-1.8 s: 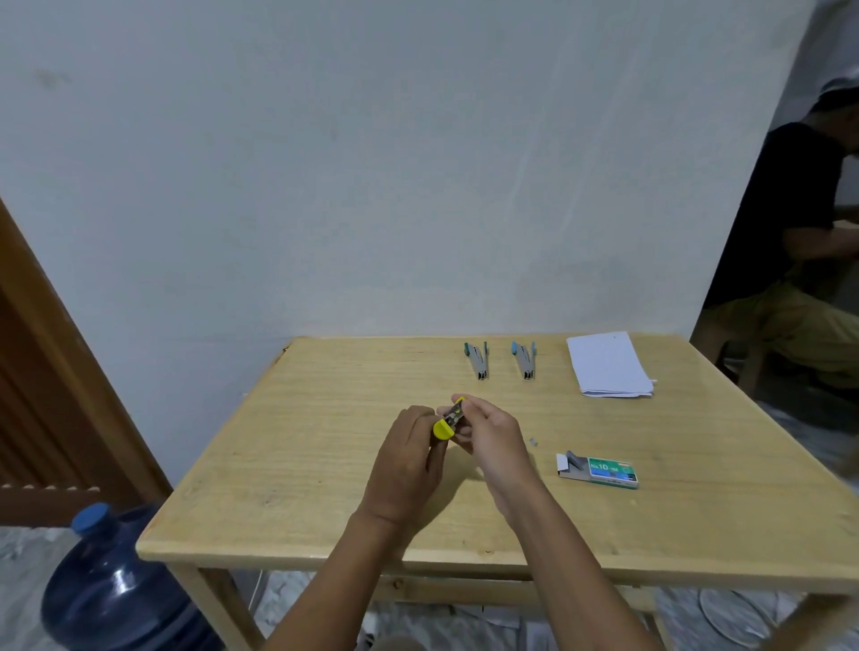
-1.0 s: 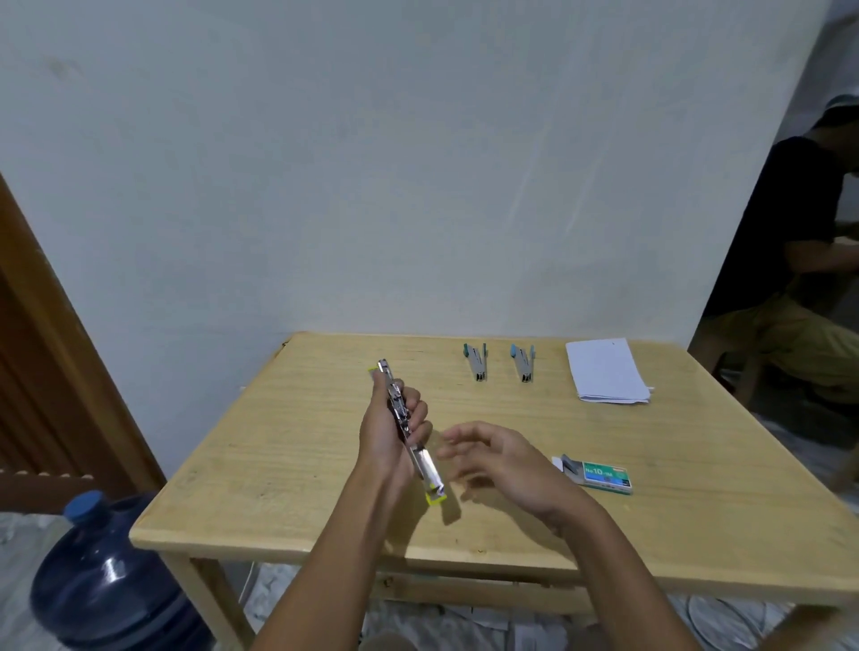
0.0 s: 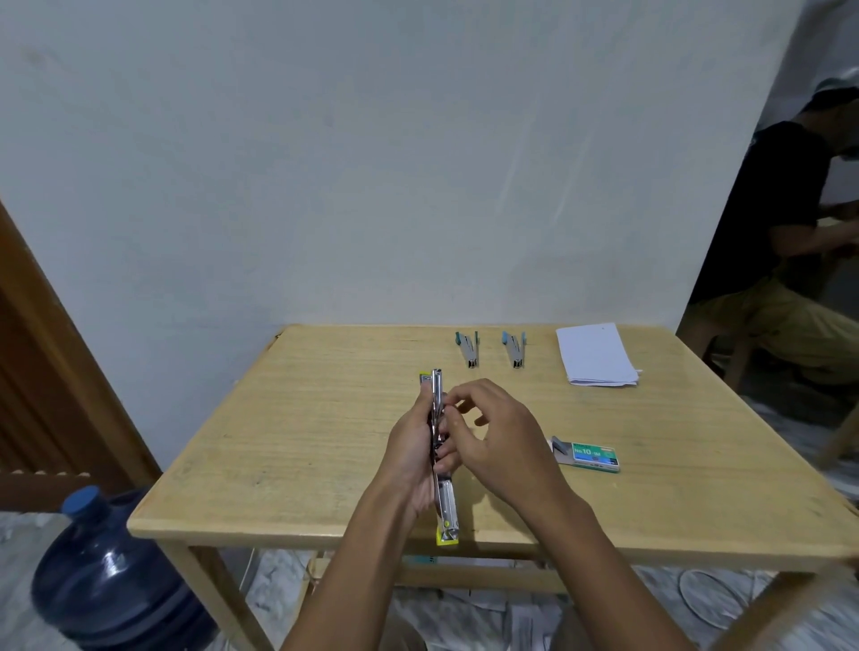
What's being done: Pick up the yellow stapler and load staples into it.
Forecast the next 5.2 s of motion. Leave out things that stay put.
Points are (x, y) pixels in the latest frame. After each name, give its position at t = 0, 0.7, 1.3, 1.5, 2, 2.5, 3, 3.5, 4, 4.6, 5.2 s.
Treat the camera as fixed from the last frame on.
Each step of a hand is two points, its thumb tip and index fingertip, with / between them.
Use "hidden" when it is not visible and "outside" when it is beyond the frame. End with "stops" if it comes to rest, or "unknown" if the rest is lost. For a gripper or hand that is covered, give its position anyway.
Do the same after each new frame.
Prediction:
yellow stapler: (439, 454) (430, 450) (475, 405) (471, 393) (436, 464) stops
left hand: (430, 380)/(454, 414) (434, 371)/(442, 423) (495, 403)/(476, 418) (480, 377)/(468, 409) (443, 393)/(456, 429) (438, 391)/(453, 420) (434, 393)/(450, 421) (434, 394)/(448, 421) (435, 393)/(450, 421) (440, 394)/(445, 441) (440, 398)/(449, 440)
right hand: (450, 411)/(442, 407) (475, 401)/(465, 404) (471, 430)/(466, 421) (477, 428)/(459, 411) (524, 413)/(503, 398) (523, 402)/(498, 402) (565, 443)/(557, 434) (564, 428)/(561, 434) (534, 411)/(528, 404) (434, 423)/(427, 416) (439, 422)/(432, 417)

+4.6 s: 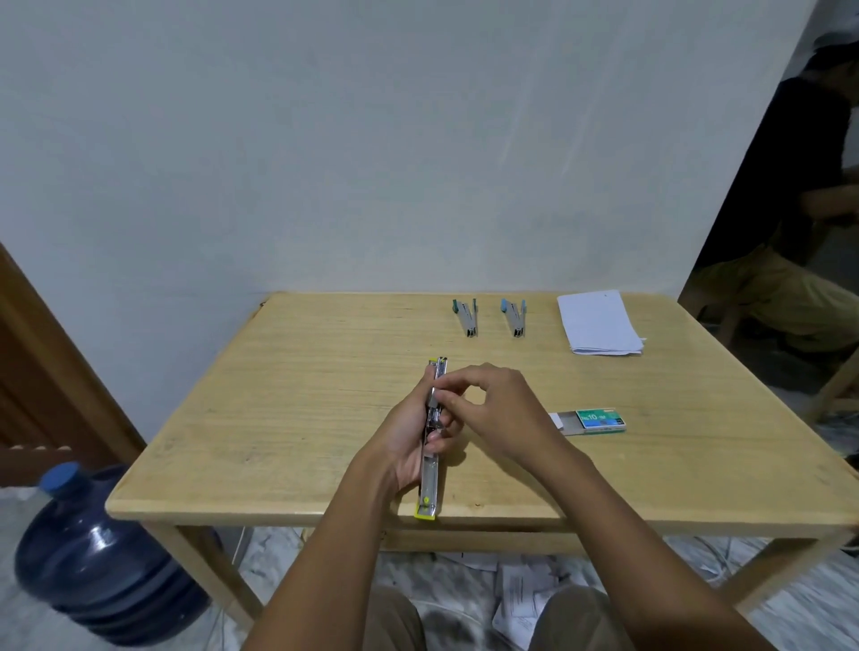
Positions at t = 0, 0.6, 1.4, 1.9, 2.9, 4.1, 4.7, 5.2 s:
left hand: (441, 364)/(447, 413) (440, 368)/(451, 412) (442, 370)/(445, 420) (442, 370)/(444, 421) (438, 370)/(449, 415) (439, 367)/(450, 414) (435, 373)/(459, 388) (438, 371)/(443, 419)
right hand: (436, 395)/(429, 387) (441, 393)/(435, 388) (444, 387)/(433, 385) (442, 387)/(432, 385) (457, 397)/(444, 381) (451, 385)/(443, 366) (444, 416)/(443, 407) (443, 389)/(438, 386)

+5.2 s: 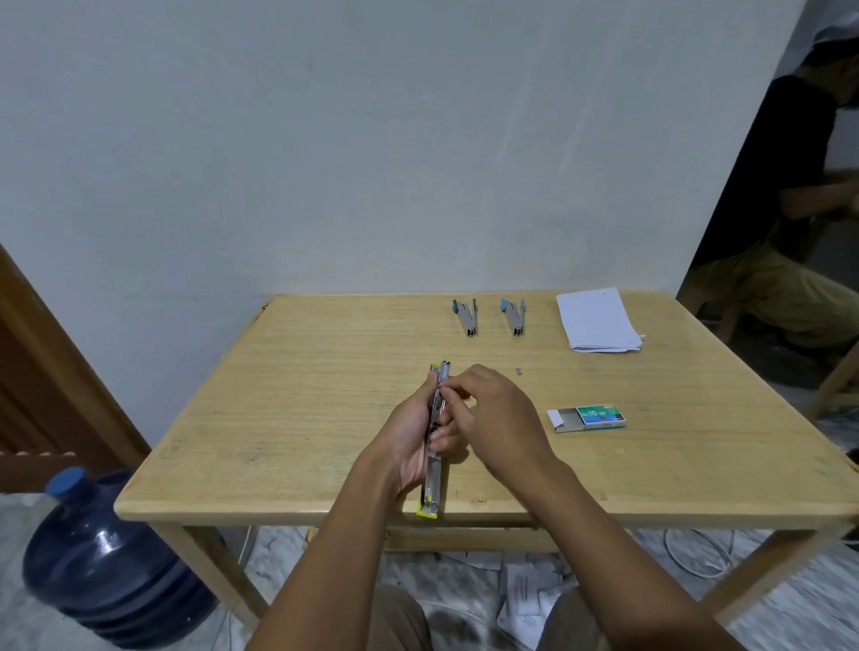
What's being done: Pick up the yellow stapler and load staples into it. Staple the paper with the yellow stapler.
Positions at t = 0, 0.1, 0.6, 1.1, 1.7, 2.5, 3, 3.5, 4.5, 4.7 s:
yellow stapler: (435, 438) (435, 437) (434, 436) (436, 428) (451, 396) (459, 396) (501, 385) (675, 359) (719, 312) (702, 308)
stack of white paper: (599, 321) (599, 321) (599, 321) (599, 321) (599, 321) (599, 321) (599, 321) (599, 321) (620, 297) (617, 300)
left hand: (439, 370)/(445, 418) (437, 370)/(443, 418) (438, 370)/(443, 418) (414, 370)/(436, 388) (443, 371)/(473, 390) (450, 371)/(488, 392) (461, 371)/(496, 400) (586, 312)/(566, 320) (596, 295)/(589, 285) (583, 297)/(579, 287)
right hand: (444, 387)/(439, 385) (443, 384)/(438, 384) (442, 383)/(437, 381) (426, 515)/(433, 440) (466, 396)/(461, 379) (467, 349)/(445, 376) (512, 338)/(493, 358) (664, 315)/(653, 347) (682, 294)/(683, 298) (656, 299)/(658, 303)

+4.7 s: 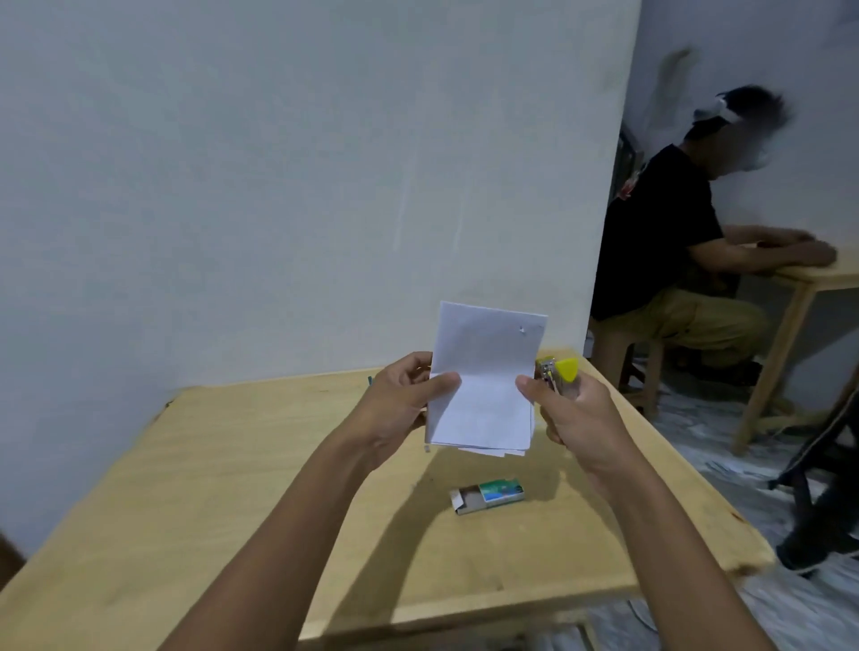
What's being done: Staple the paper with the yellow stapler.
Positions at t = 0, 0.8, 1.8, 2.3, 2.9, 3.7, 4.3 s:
yellow stapler: (560, 380) (487, 407) (463, 408) (471, 405) (470, 420) (474, 423) (419, 529)
stack of white paper: (486, 378) (388, 420) (381, 437) (394, 433) (391, 459) (407, 465) (383, 416)
left hand: (456, 378)/(456, 366) (346, 396)/(360, 375) (343, 400)/(348, 354) (358, 418)/(374, 418) (364, 421)/(374, 426) (377, 479)/(390, 470) (363, 447)/(368, 448)
right hand: (521, 374)/(523, 378) (437, 399)/(447, 415) (409, 409)/(429, 429) (427, 406)/(428, 415) (422, 414)/(421, 424) (420, 435)/(426, 440) (396, 496)/(403, 509)

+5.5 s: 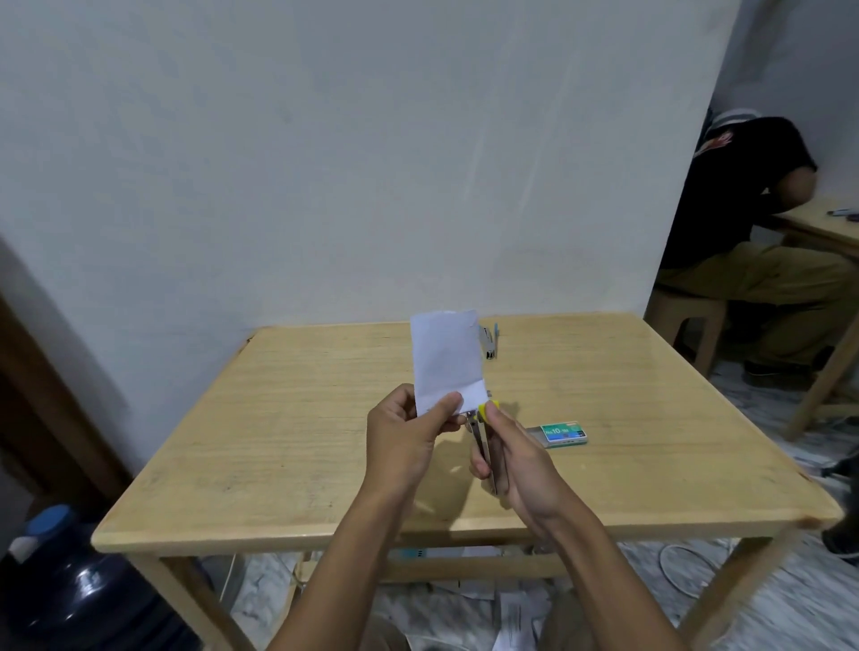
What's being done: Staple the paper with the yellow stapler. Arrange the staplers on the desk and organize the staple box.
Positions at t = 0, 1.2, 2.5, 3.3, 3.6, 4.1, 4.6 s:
yellow stapler: (489, 443) (500, 445) (539, 409) (624, 359) (617, 369) (551, 371) (428, 359)
stack of white paper: (448, 362) (451, 378) (471, 385) (552, 340) stops
left hand: (455, 399)/(448, 398) (456, 399)/(464, 400) (458, 397)/(460, 396) (543, 342)/(526, 338) (547, 342)/(534, 341) (449, 371)/(432, 358) (405, 399)/(376, 397)
right hand: (481, 401)/(464, 424) (480, 403)/(465, 410) (502, 401)/(497, 409) (611, 348)/(621, 353) (604, 357)/(605, 363) (537, 365)/(543, 371) (425, 367)/(438, 371)

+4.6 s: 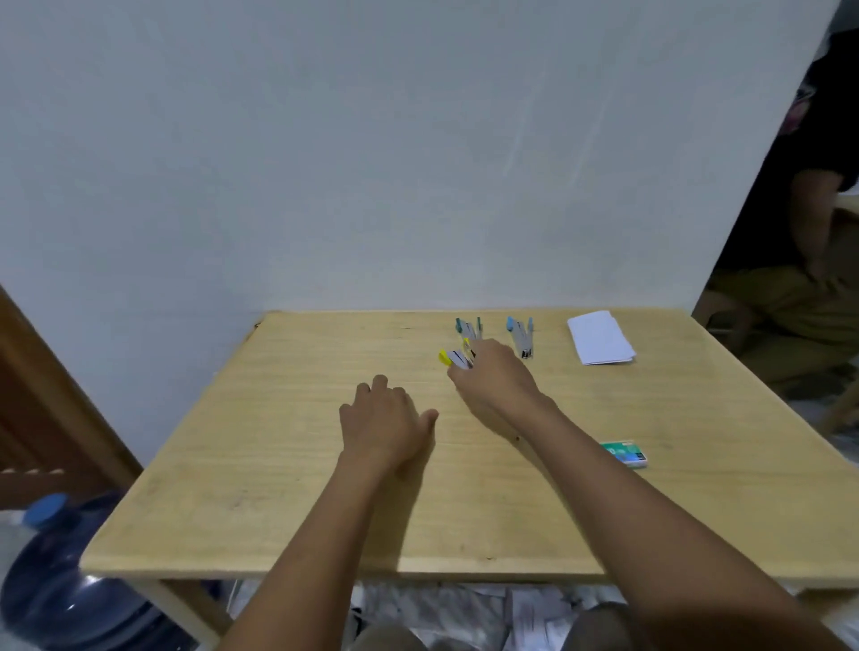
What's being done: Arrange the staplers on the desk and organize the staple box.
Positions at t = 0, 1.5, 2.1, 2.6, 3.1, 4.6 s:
yellow stapler: (459, 358) (425, 335) stops
green and blue staple box: (623, 455) (623, 455) (607, 455) (601, 469) (604, 468) (593, 500)
left hand: (434, 404)/(399, 398) (431, 401)/(395, 394) (566, 461)/(550, 444) (574, 466)/(569, 448) (549, 442)/(559, 438) (549, 504)/(551, 487)
right hand: (457, 369)/(471, 374) (490, 380)/(489, 366) (627, 461)/(629, 425) (614, 468)/(609, 438) (602, 463)/(603, 431) (597, 498)/(589, 469)

